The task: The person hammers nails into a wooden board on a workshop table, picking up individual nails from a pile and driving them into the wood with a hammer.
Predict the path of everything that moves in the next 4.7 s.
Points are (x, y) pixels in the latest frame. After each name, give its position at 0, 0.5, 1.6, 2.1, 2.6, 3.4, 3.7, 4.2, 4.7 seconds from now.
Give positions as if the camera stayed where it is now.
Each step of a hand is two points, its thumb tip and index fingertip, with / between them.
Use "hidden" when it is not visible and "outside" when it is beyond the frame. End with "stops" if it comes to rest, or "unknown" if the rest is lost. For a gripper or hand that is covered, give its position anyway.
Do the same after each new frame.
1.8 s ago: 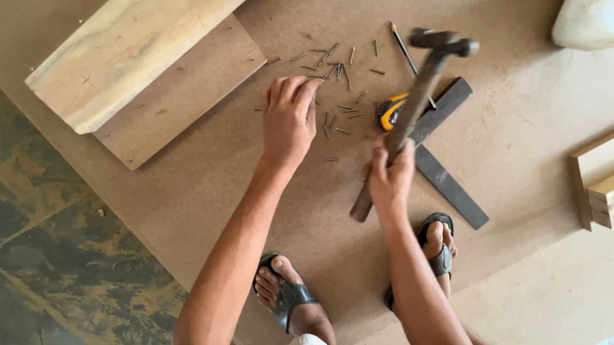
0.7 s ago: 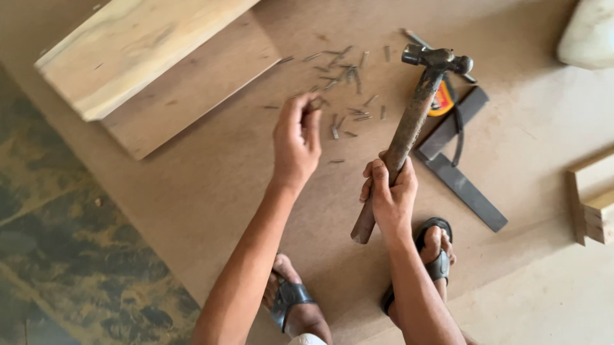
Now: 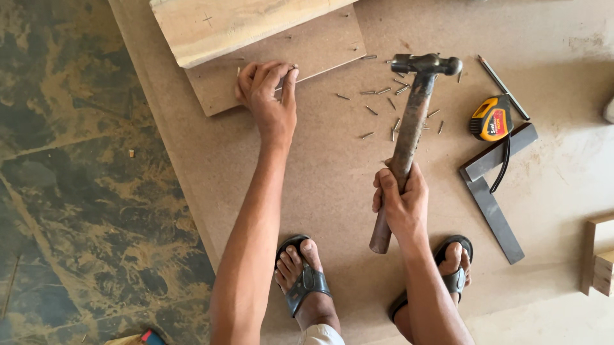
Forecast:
ball-peen hammer: (409, 134) (386, 138) (365, 113) (451, 126) (432, 152) (387, 140) (442, 147) stops
left hand: (296, 72)/(293, 70) (300, 71)/(295, 70) (297, 75)/(291, 75) (298, 125)/(285, 101) (298, 143)/(294, 118) (300, 140)/(300, 117) (346, 124)/(357, 106) (380, 95)/(378, 88) (384, 98)/(386, 92)
right hand: (384, 170)/(386, 166) (374, 176)/(372, 170) (363, 162)/(379, 142) (380, 166)/(381, 157) (350, 160)/(363, 151) (359, 178)/(362, 181) (409, 171)/(410, 177) stops

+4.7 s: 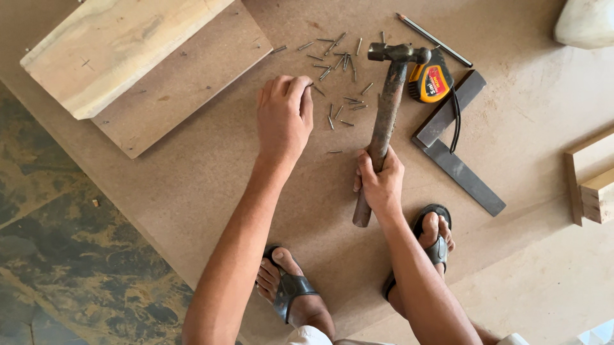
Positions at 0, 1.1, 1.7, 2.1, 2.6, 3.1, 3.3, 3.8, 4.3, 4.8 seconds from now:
ball-peen hammer: (386, 117) (382, 115) (385, 115) (387, 111) (379, 118) (335, 113) (316, 117) (299, 124) (230, 151) (217, 135)
small steel nail: hidden hidden hidden (326, 43) (231, 140) (175, 129) (156, 118) (153, 115) (164, 114) (161, 116)
left hand: (307, 87)/(307, 81) (343, 70)/(339, 51) (334, 50)/(331, 41) (331, 44)/(323, 38) (225, 140)/(238, 131) (182, 134)/(183, 126) (166, 124)/(164, 115) (161, 120)/(159, 112) (171, 119)/(167, 116) (162, 119)/(161, 117)
right hand: (362, 152)/(363, 156) (358, 151)/(362, 156) (360, 149)/(365, 155) (362, 146)/(365, 151) (355, 145)/(359, 153) (321, 153)/(326, 159) (307, 161)/(313, 166) (297, 168)/(301, 171) (247, 188)/(249, 174) (247, 173)/(255, 158)

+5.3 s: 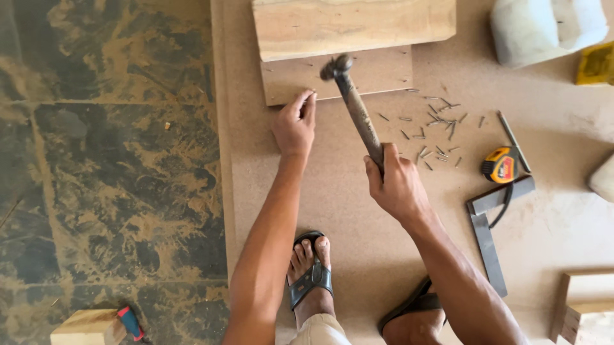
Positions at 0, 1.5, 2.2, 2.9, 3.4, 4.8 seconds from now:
ball-peen hammer: (364, 127) (449, 107) (488, 196) (368, 101) (407, 129) (396, 243)
wood block with nail-studded board: (347, 36) (347, 36) (347, 36) (347, 36) (347, 36) (349, 51)
left hand: (313, 96)/(311, 93) (323, 150)/(320, 150) (324, 147)/(320, 147) (322, 146)/(319, 145) (320, 144)/(315, 141) (233, 70)/(219, 43)
right hand: (369, 164)/(380, 164) (427, 150)/(450, 135) (480, 214)/(490, 199) (374, 140)/(381, 98) (404, 153)/(419, 114) (368, 69)/outside

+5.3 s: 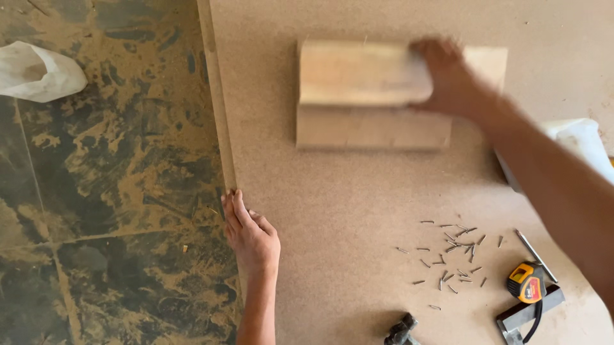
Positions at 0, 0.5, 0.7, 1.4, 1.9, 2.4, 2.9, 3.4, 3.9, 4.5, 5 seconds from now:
ball-peen hammer: (411, 340) (411, 340) (411, 340) (411, 340) (411, 340) (411, 340) (411, 340) (411, 340) (411, 340) (411, 340) (444, 323)
pale wood block with MDF board: outside outside outside outside outside outside (385, 260) (329, 196) (353, 203) (342, 197) (342, 197)
left hand: (252, 212)/(236, 192) (245, 208)/(231, 186) (241, 204)/(227, 180) (405, 266)/(422, 249) (433, 302)/(449, 286) outside (357, 325)/(322, 289) (256, 213)/(238, 208) (332, 218)/(307, 179) (363, 265)/(365, 261) (394, 296)/(376, 296)
right hand: (410, 112)/(411, 49) (444, 72)/(455, 43) (424, 214)/(420, 188) (558, 329)/(587, 323) outside outside (386, 278)/(405, 234) (487, 243)/(490, 219) (433, 235)/(435, 210) (430, 339)/(435, 318) (460, 335)/(449, 335)

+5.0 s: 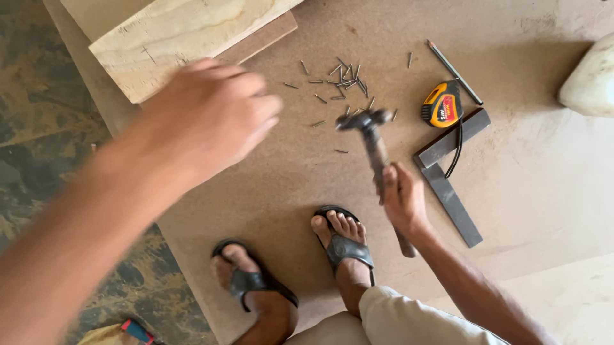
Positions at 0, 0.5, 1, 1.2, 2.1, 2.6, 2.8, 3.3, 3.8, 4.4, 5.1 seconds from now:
ball-peen hammer: (382, 172) (436, 141) (394, 119) (309, 92) (271, 98) (256, 101) (244, 102) (230, 107) (242, 100) (264, 105) (222, 98)
small steel nail: hidden hidden (253, 123) (192, 134) (138, 95) (139, 93) (139, 95) (141, 93) (141, 95) (135, 99) (135, 99)
left hand: (263, 121)/(245, 125) (345, 110)/(342, 104) (256, 127)/(255, 120) (204, 133)/(201, 128) (150, 94)/(148, 90) (156, 92)/(149, 89) (157, 94)/(150, 91) (159, 93)/(149, 90) (157, 93)/(150, 90) (157, 100)/(149, 97) (180, 120)/(172, 118)
right hand: (383, 172)/(377, 177) (437, 139)/(422, 142) (378, 128)/(379, 130) (324, 130)/(321, 118) (278, 135)/(287, 122) (264, 130)/(269, 108) (257, 130)/(258, 105) (248, 132)/(251, 113) (258, 125)/(260, 108) (246, 134)/(250, 118) (244, 121)/(249, 108)

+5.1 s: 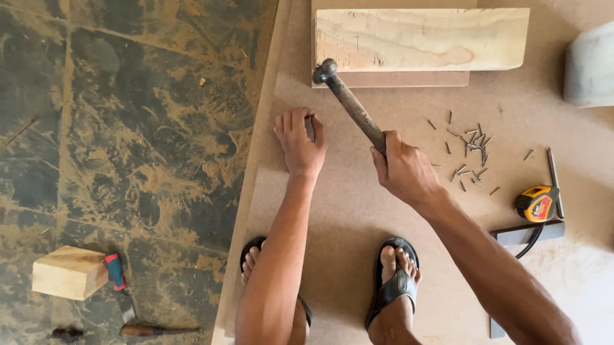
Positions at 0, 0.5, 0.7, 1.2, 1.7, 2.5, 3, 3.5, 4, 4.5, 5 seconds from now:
ball-peen hammer: (365, 123) (411, 113) (407, 121) (371, 119) (611, 123) (553, 212) (531, 203) (539, 211) (523, 202) (513, 184) (515, 183)
left hand: (314, 119)/(311, 114) (315, 86)/(298, 81) (315, 83)/(293, 77) (327, 87)/(288, 71) (314, 81)/(289, 77) (463, 202)/(467, 197) (458, 200)/(461, 192) (450, 193)/(451, 188) (447, 184)/(451, 183) (447, 105)/(443, 104) (445, 96)/(443, 90)
right hand: (375, 151)/(386, 143) (406, 152)/(422, 138) (407, 158)/(421, 144) (381, 143)/(392, 132) (596, 162)/outside (534, 235)/(543, 241) (506, 222)/(510, 226) (510, 229)/(513, 231) (497, 219)/(497, 224) (490, 209)/(490, 215) (492, 207)/(491, 212)

